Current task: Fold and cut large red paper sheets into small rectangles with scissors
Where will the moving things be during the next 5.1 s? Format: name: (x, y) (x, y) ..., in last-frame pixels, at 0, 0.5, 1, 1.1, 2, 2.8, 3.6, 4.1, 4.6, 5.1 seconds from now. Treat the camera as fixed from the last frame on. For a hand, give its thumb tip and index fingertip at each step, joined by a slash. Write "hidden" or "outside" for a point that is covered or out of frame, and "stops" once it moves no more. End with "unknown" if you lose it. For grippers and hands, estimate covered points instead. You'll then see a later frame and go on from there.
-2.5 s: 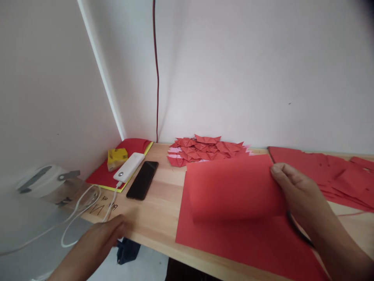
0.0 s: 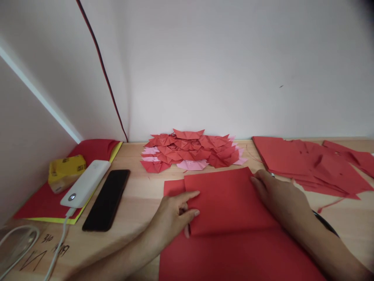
red paper sheet: (225, 201) (225, 201) (225, 202) (224, 201) (227, 213) (228, 209) (225, 206) stops
left hand: (197, 210)/(199, 193) (198, 210)/(198, 192) (197, 210)/(198, 193) (197, 210)/(197, 193) (197, 217)/(198, 200) (195, 214)/(197, 199) (194, 210)/(198, 198) (195, 210)/(199, 200) (195, 208)/(197, 206) (211, 197)/(223, 187)
right hand: (254, 179)/(258, 183) (254, 178)/(258, 183) (254, 178)/(257, 182) (254, 178)/(258, 182) (258, 188)/(262, 191) (258, 186)/(265, 190) (257, 183)/(263, 189) (253, 180)/(258, 185) (253, 180)/(256, 182) (253, 180)/(257, 181)

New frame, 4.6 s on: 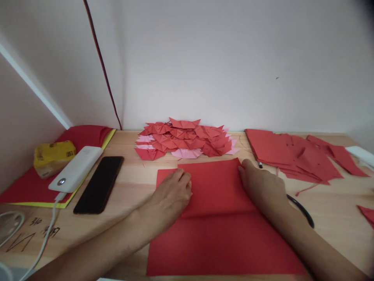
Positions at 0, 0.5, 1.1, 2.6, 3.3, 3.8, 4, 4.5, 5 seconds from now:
left hand: (188, 193)/(189, 192) (202, 183)/(214, 174) (209, 189)/(218, 180) (216, 199)/(228, 189) unknown
right hand: (242, 168)/(245, 170) (242, 168)/(246, 169) (213, 186)/(211, 163) (230, 213)/(229, 183) (248, 244)/(256, 213) (221, 240)/(220, 210) (219, 242)/(211, 213) (193, 246)/(183, 220) (226, 244)/(234, 209)

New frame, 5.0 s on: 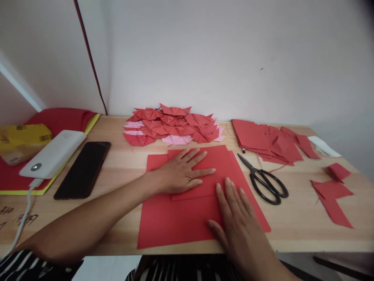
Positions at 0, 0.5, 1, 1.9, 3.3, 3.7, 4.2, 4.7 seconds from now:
left hand: (203, 182)/(215, 171) (204, 193)/(214, 171) (203, 199)/(213, 170) (205, 200)/(212, 167) (221, 232)/(226, 192) (219, 232)/(226, 191) (219, 232)/(227, 193) (218, 232)/(226, 196)
right hand: (210, 216)/(219, 186) (203, 221)/(205, 190) (233, 213)/(241, 184) (224, 191)/(223, 165) (219, 164)/(215, 148) (228, 171)/(230, 175) (232, 188)/(233, 192) (246, 185)/(242, 187)

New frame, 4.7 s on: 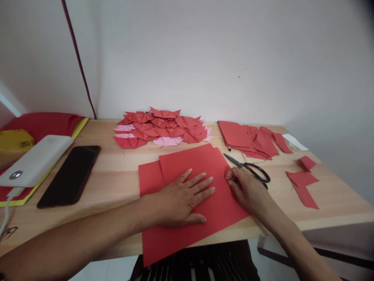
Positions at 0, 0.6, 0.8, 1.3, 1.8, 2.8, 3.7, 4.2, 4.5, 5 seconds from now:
left hand: (208, 224)/(215, 190) (203, 221)/(215, 190) (201, 222)/(215, 190) (201, 220)/(215, 187) (174, 233)/(192, 200) (166, 210)/(177, 204) (157, 199)/(168, 194) (171, 207)/(177, 199) (169, 206)/(176, 199) (168, 197)/(176, 195)
right hand: (232, 180)/(228, 181) (235, 182)/(230, 182) (238, 187)/(228, 181) (226, 202)/(212, 185) (225, 204)/(214, 183) (223, 203)/(211, 186) (222, 203)/(211, 187) (223, 199)/(212, 186) (223, 197)/(213, 186) (215, 186)/(211, 180)

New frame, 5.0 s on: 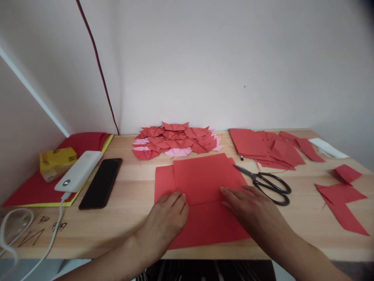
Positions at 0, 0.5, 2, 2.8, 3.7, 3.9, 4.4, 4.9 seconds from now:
red paper sheet: (206, 180) (205, 180) (211, 159) (214, 158) (221, 154) (217, 156) stops
large flat red paper sheet: (202, 207) (206, 198) stops
left hand: (178, 206)/(186, 205) (183, 205)/(186, 207) (211, 134)/(214, 142) (201, 154)/(204, 152) (202, 158)/(199, 142) (202, 156)/(194, 136) (200, 157)/(196, 141) (204, 159)/(203, 154)
right hand: (225, 198)/(221, 192) (231, 193)/(221, 193) (231, 152)/(247, 168) (229, 140)/(224, 145) (238, 139)/(233, 140) (234, 140)/(229, 142) (234, 139)/(228, 141) (234, 140)/(226, 142)

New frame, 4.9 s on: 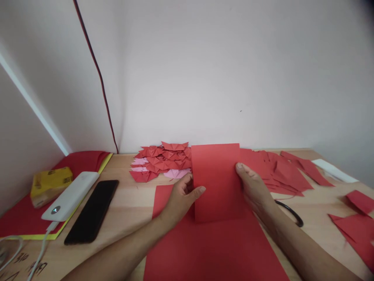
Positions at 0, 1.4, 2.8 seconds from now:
red paper sheet: (217, 183) (189, 153) (192, 159)
black-handled scissors: (286, 208) (270, 229) (243, 201)
left hand: (205, 186)/(204, 180) (170, 155)/(175, 148) (178, 158)/(168, 140)
right hand: (235, 165)/(227, 165) (274, 219)/(249, 240) (270, 190)/(217, 205)

